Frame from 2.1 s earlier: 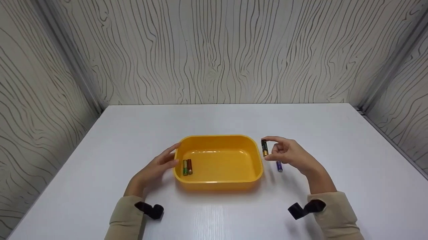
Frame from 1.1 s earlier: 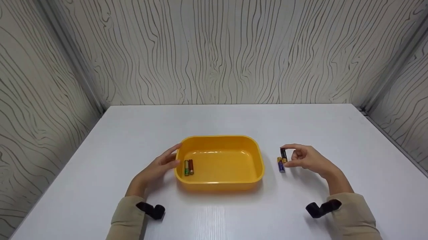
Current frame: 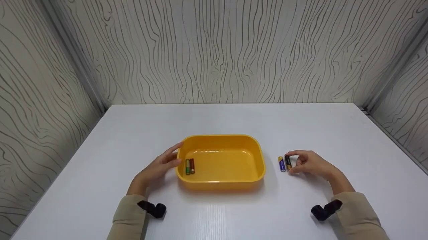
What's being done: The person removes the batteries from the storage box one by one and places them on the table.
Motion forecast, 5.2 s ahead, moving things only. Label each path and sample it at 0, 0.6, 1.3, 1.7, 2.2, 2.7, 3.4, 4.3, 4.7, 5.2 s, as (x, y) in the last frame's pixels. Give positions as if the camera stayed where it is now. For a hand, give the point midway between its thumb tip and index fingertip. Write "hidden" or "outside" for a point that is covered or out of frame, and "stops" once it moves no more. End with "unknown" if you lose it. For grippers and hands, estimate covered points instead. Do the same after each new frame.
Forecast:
right hand: (291, 169) (291, 169) (290, 165) (286, 161) (275, 158) (259, 159) (246, 160) (226, 164) (218, 166) (207, 168)

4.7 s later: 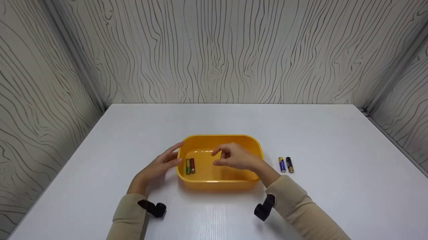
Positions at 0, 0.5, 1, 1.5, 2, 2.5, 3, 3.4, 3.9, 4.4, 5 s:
red battery: (193, 165) (193, 165) (193, 165) (193, 165) (192, 165) (192, 165) (192, 162) (192, 160) (194, 158) (196, 158) (202, 158)
right hand: (218, 166) (207, 167) (200, 169) (197, 169) (197, 171) (196, 173) (196, 172) (196, 169) (197, 166) (199, 165) (205, 166)

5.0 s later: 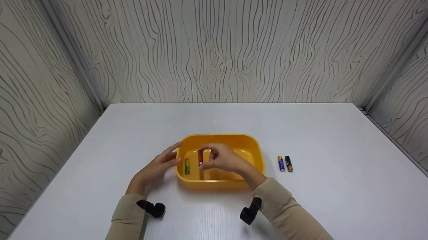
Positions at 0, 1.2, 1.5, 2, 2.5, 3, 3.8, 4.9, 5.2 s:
red battery: (201, 157) (222, 153) (229, 152) (241, 148) (251, 149) (268, 146) (283, 149) (295, 162) (294, 163)
right hand: (204, 165) (225, 160) (232, 158) (244, 155) (254, 156) (271, 153) (286, 157) (298, 169) (297, 169)

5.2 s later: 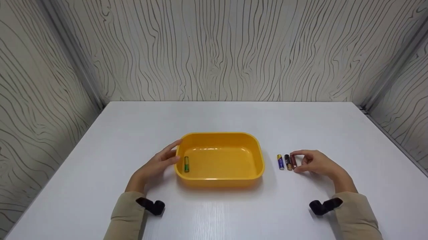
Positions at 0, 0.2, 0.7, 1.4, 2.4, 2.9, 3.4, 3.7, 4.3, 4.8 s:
right hand: (297, 168) (296, 168) (296, 166) (278, 158) (246, 162) (231, 162) (220, 162) (215, 163) (203, 166) (196, 167)

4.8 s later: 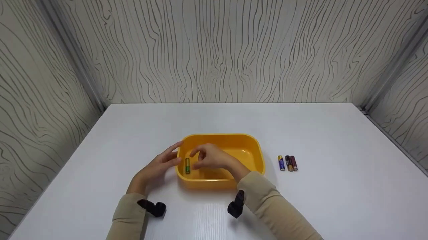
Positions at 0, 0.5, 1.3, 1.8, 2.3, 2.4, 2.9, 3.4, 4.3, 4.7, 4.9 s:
green and gold battery: (187, 166) (187, 166) (188, 165) (188, 165) (187, 164) (187, 163) (189, 161) (193, 159) (200, 158) (205, 157) (208, 156)
right hand: (197, 168) (193, 167) (192, 172) (193, 173) (191, 171) (191, 171) (192, 169) (197, 166) (204, 165) (208, 164) (212, 164)

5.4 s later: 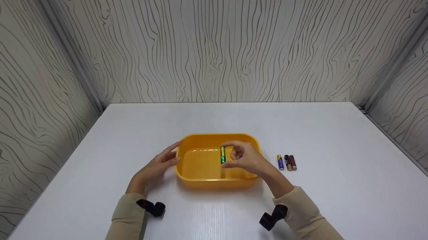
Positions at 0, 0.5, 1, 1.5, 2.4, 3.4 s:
green and gold battery: (223, 155) (235, 150) (252, 147) (264, 145) (287, 148) (298, 161)
right hand: (226, 162) (238, 157) (255, 153) (268, 153) (291, 155) (301, 167)

